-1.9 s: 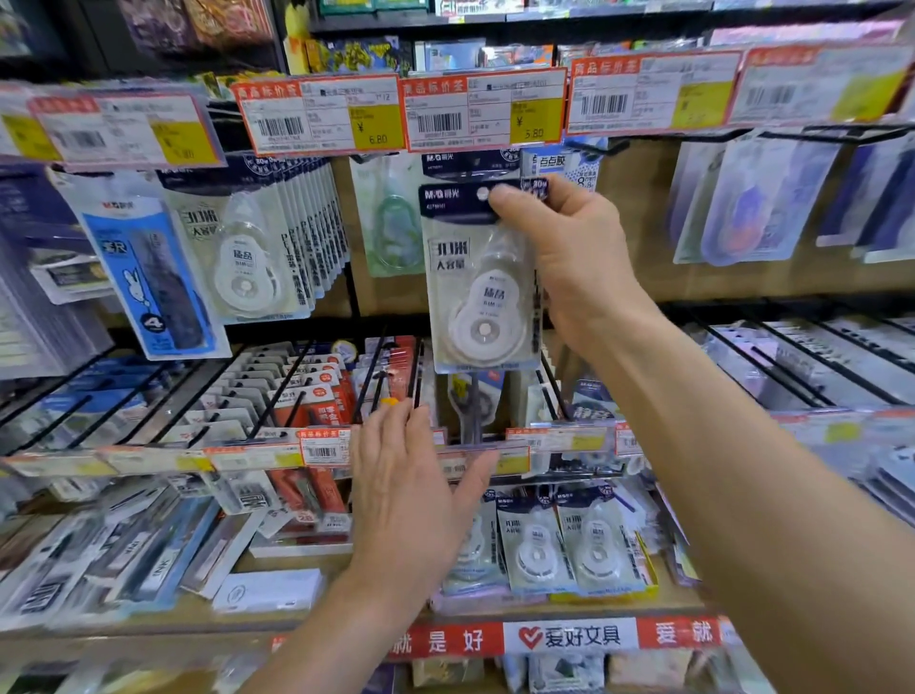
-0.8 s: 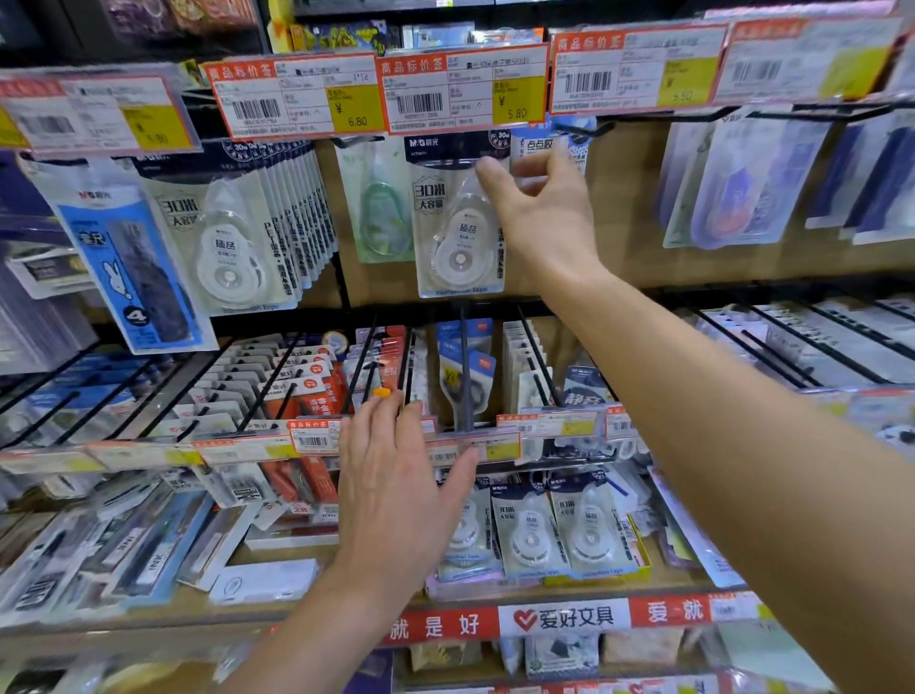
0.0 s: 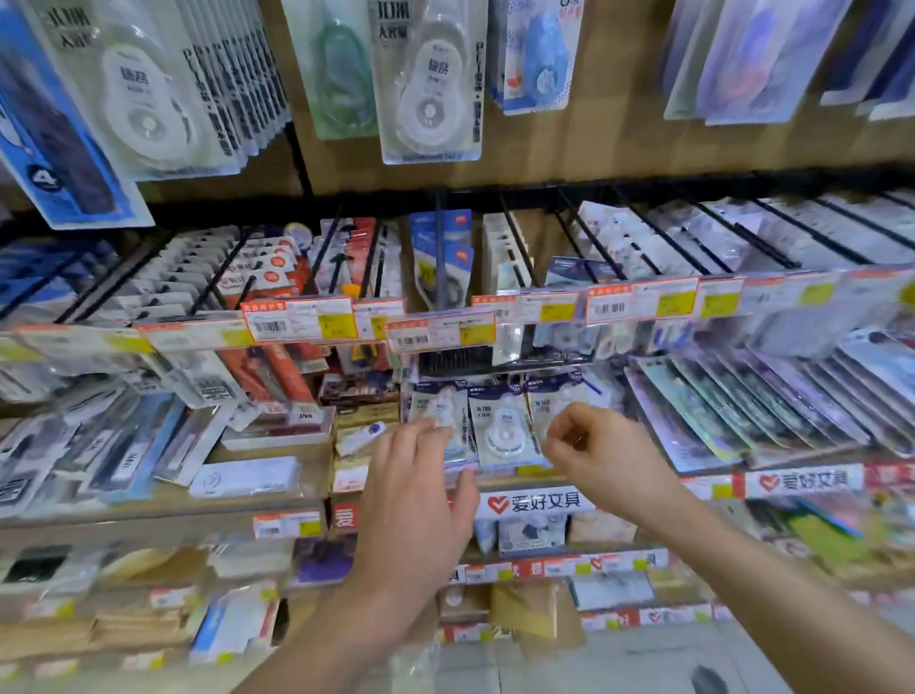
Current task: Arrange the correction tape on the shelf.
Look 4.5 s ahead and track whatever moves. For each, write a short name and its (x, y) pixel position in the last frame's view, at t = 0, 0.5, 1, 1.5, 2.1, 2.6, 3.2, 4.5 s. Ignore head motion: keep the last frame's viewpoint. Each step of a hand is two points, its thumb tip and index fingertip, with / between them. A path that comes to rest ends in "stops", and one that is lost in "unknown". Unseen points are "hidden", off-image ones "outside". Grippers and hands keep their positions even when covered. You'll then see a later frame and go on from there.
white correction tape pack: (558, 401) (558, 401) (553, 395) (590, 414) (599, 454) hidden (492, 82) (416, 39)
white correction tape pack: (440, 415) (440, 415) (445, 402) (444, 407) (462, 457) (417, 467) (359, 381) (367, 322)
left hand: (472, 462)/(451, 424) (463, 440)/(428, 419) (470, 432)/(423, 420) (453, 446)/(414, 425) (477, 511)/(427, 454) (453, 566)/(378, 471) (431, 480)/(320, 388) (418, 373)/(324, 303)
right hand: (549, 441)/(552, 449) (541, 421)/(573, 404) (550, 420)/(586, 392) (596, 412)/(600, 408) (565, 450)/(566, 442) (525, 367)/(526, 360) (482, 89)/(479, 98) outside

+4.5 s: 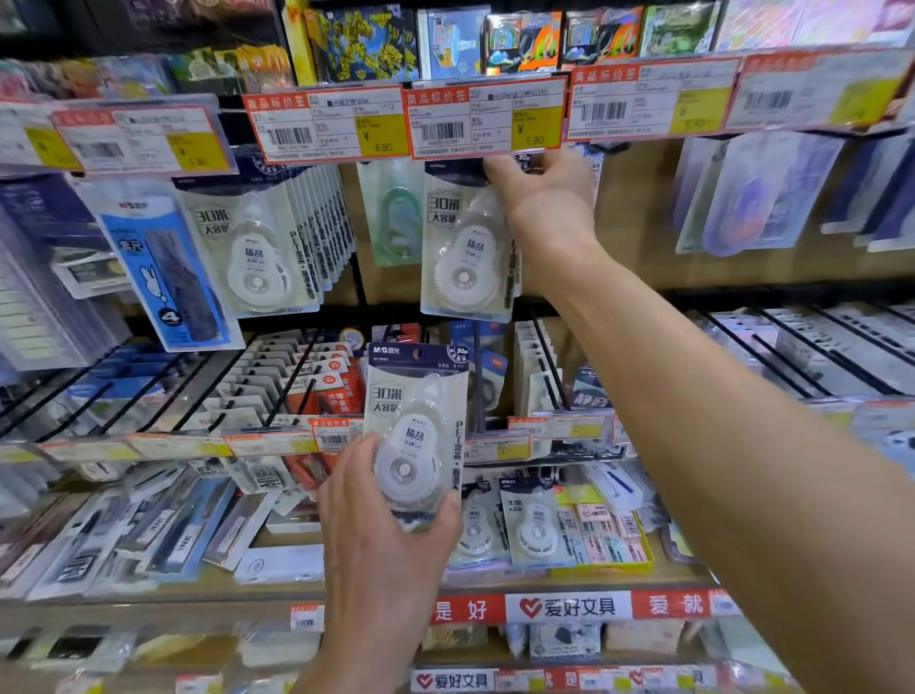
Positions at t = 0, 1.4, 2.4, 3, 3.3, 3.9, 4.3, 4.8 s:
white correction tape pack: (413, 434) (481, 246) (474, 221) (473, 237) stops
white correction tape pack: (535, 522) (535, 522) (535, 522) (535, 522) (535, 522) (538, 514) (556, 516) (568, 543)
left hand: (461, 494)/(383, 431) (468, 468)/(425, 418) (451, 463)/(420, 418) (482, 561)/(463, 516) (500, 568)/(471, 520) (514, 546)/(470, 520) (523, 536)/(467, 513) (515, 583)/(465, 525)
right hand: (486, 149)/(492, 157) (481, 171)/(488, 152) (508, 169)/(535, 179) (527, 517)/(537, 531) (529, 531)/(547, 518) (521, 542)/(572, 506) (527, 531)/(583, 522) (552, 524)/(600, 531)

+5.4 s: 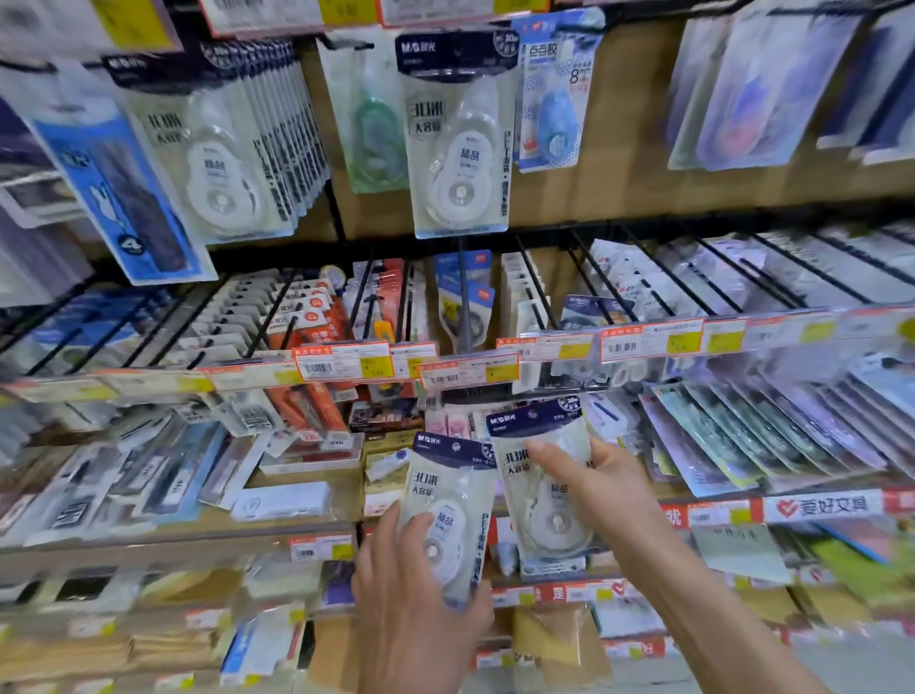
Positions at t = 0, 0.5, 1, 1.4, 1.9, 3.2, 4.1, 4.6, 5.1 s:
white correction tape pack: (545, 482) (546, 404) (488, 228) (474, 142) (458, 141) stops
white correction tape pack: (445, 515) (393, 441) (331, 360) (324, 337) (323, 339) (270, 286) (188, 169) (183, 173) (194, 162)
left hand: (498, 591)/(433, 513) (476, 515)/(385, 442) (436, 429)/(340, 363) (421, 407)/(325, 343) (409, 399)/(319, 337) (364, 347)/(253, 290) (326, 358)/(274, 342) (321, 363)/(270, 341) (320, 368)/(271, 345)
right hand: (528, 441)/(532, 455) (522, 347)/(531, 353) (483, 143)/(487, 142) (472, 50)/(478, 20) (450, 18)/(460, 8) (257, 178)/(264, 168) (133, 50)/(146, 54) (153, 30)/(161, 64) (175, 119)/(271, 84)

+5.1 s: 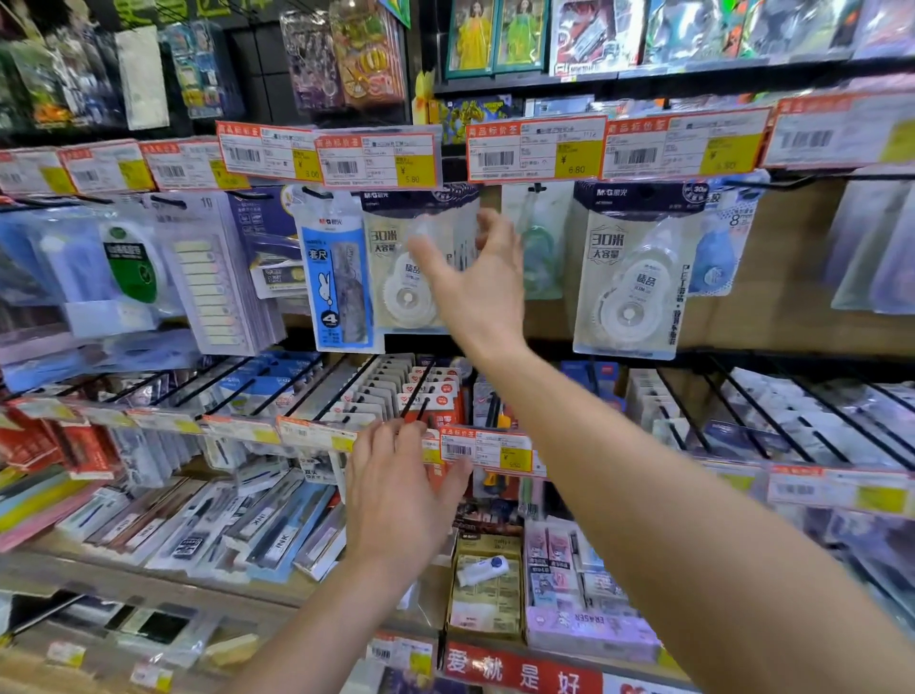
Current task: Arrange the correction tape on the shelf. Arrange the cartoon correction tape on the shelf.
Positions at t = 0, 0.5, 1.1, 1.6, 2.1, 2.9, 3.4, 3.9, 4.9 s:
left hand: (466, 450)/(421, 420) (467, 456)/(418, 427) (467, 456)/(414, 432) (476, 459)/(418, 424) (600, 651)/(566, 571) outside outside outside outside
right hand: (414, 235)/(478, 214) (414, 308)/(482, 268) (610, 313)/(705, 288) (630, 387)/(685, 349) outside/(708, 649) outside outside outside outside

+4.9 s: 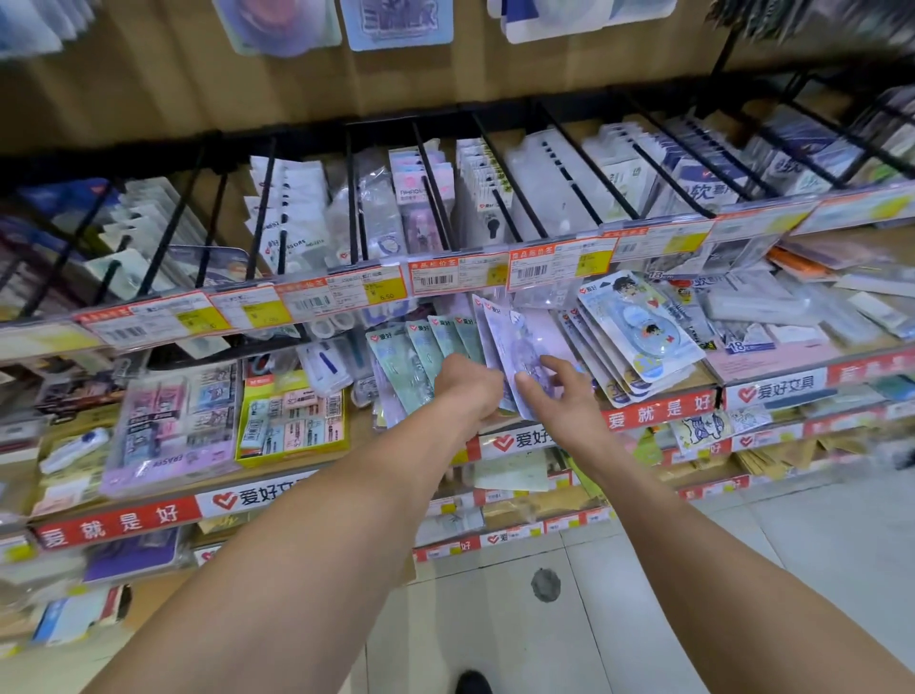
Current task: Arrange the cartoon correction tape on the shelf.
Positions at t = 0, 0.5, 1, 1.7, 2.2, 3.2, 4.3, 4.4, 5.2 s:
purple cartoon correction tape pack: (529, 355) (511, 410) (468, 466) (217, 482) (223, 406) (438, 70) outside outside hidden
purple cartoon correction tape pack: (490, 343) (460, 382) (394, 426) (203, 404) (247, 294) (337, 250) (301, 272) (308, 276) (403, 214)
left hand: (497, 379)/(493, 381) (441, 428)/(447, 419) (358, 499)/(368, 481) (108, 496)/(115, 487) (204, 397)/(210, 383) (262, 330)/(275, 319) (251, 348)/(259, 344) (248, 354)/(255, 350) (341, 292)/(347, 284)
right hand: (517, 374)/(534, 358) (492, 440)/(522, 399) (464, 470)/(477, 443) (319, 419)/(313, 432) (370, 332)/(393, 298) outside outside outside outside/(418, 42)

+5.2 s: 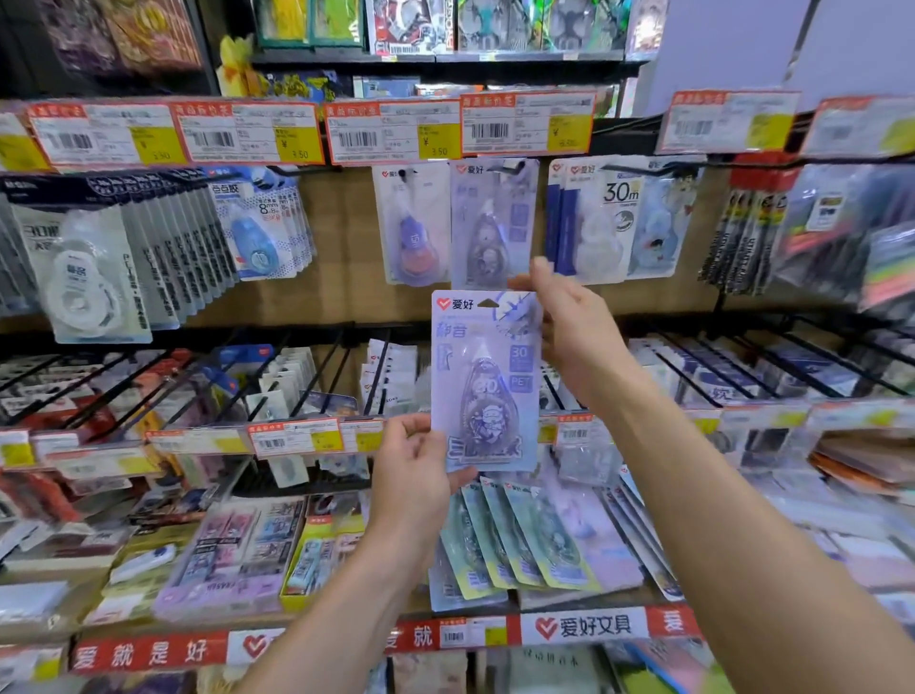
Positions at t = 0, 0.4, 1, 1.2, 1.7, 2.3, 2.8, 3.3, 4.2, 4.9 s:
purple cartoon correction tape pack: (486, 381) (533, 320) (511, 253) (513, 240) (494, 225) (497, 244) stops
green cartoon correction tape pack: (549, 537) (549, 537) (549, 537) (549, 537) (549, 537) (549, 537) (544, 524) (540, 513) (557, 558) (589, 539)
green cartoon correction tape pack: (512, 534) (512, 534) (512, 534) (512, 534) (512, 534) (512, 534) (512, 534) (512, 510) (507, 529) (463, 591)
left hand: (436, 429)/(441, 423) (451, 429)/(456, 415) (456, 455)/(440, 409) (458, 455)/(440, 407) (455, 459)/(437, 409) (499, 507)/(487, 462) (512, 542)/(492, 546) (509, 543)/(505, 550) (484, 567)/(502, 562) (404, 652)/(414, 642)
right hand: (523, 267)/(509, 288) (544, 243)/(557, 237) (529, 180)/(536, 172) (523, 164)/(548, 161) (516, 164)/(550, 176) (573, 372)/(578, 390) (541, 532)/(574, 534) (516, 529)/(558, 524) (537, 524)/(589, 521) (594, 516)/(596, 487)

